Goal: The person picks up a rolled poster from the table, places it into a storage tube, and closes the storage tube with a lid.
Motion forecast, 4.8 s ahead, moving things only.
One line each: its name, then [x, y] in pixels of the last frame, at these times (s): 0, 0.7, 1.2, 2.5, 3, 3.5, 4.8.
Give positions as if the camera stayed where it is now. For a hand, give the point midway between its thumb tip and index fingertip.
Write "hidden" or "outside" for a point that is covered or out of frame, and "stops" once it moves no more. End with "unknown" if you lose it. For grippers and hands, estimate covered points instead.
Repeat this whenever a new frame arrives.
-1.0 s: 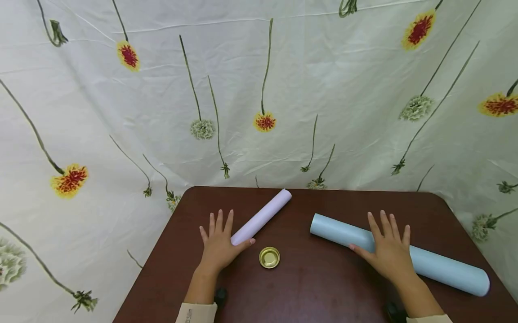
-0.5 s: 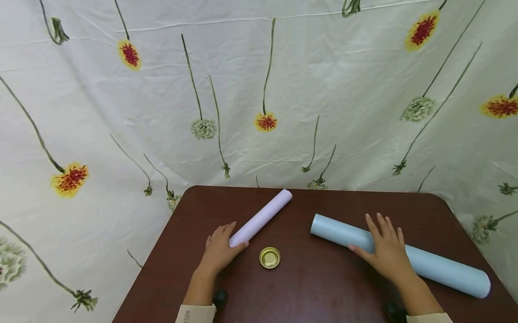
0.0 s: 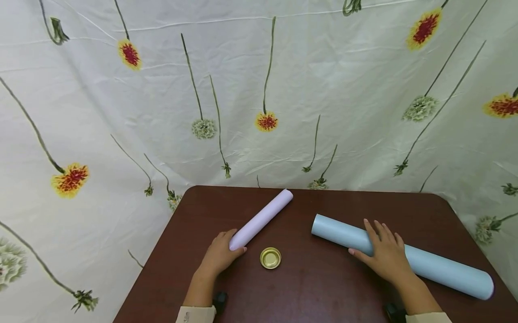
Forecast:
light blue storage tube: [399, 256] [399, 256] [399, 255] [397, 249] [398, 246] [398, 243] [392, 243]
left hand: [231, 239] [230, 239] [229, 236] [215, 223] stops

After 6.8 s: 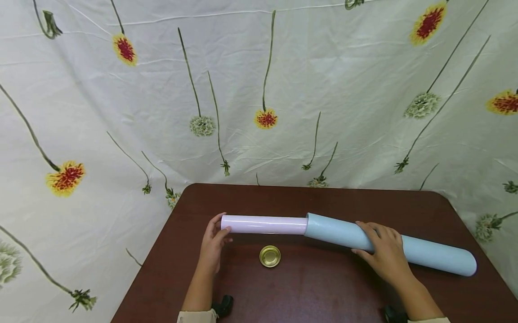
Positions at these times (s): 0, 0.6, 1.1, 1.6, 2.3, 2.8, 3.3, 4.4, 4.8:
light blue storage tube: [388, 244] [387, 244] [385, 244] [383, 244] [380, 244] [379, 244] [378, 243] [375, 240] [374, 241]
left hand: [218, 220] [220, 219] [221, 219] [224, 218] [226, 217] [228, 216] [231, 215] [234, 212] [234, 212]
right hand: [344, 237] [343, 237] [341, 237] [339, 237] [336, 236] [336, 237] [334, 236] stops

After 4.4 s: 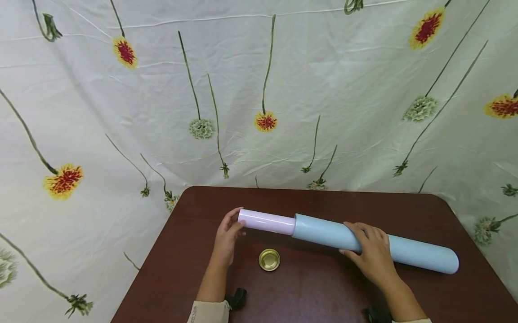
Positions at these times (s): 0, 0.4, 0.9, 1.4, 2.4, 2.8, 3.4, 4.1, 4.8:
light blue storage tube: [375, 243] [374, 244] [372, 243] [370, 242] [364, 241] [362, 240] [360, 241] stops
left hand: [233, 214] [233, 215] [236, 216] [237, 217] [242, 218] [245, 219] [250, 221] [252, 223] [256, 225]

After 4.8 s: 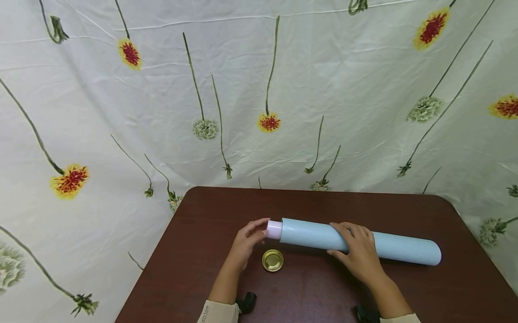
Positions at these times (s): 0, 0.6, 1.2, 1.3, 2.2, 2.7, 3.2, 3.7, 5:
left hand: [259, 225] [263, 228] [265, 231] [265, 231] [267, 237] [266, 235] [266, 242] [268, 256] [267, 250]

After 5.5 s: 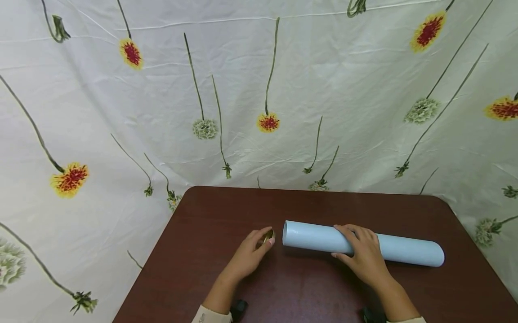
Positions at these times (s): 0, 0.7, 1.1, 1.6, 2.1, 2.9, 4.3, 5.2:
light blue storage tube: [363, 244] [358, 245] [358, 245] [355, 246] [350, 249] [349, 249] [325, 244] [312, 244]
left hand: [262, 233] [266, 229] [267, 228] [268, 227] [272, 226] [273, 232] [247, 228] [236, 230]
right hand: [323, 240] [319, 242] [318, 243] [316, 244] [310, 247] [306, 248] [335, 239] [364, 238]

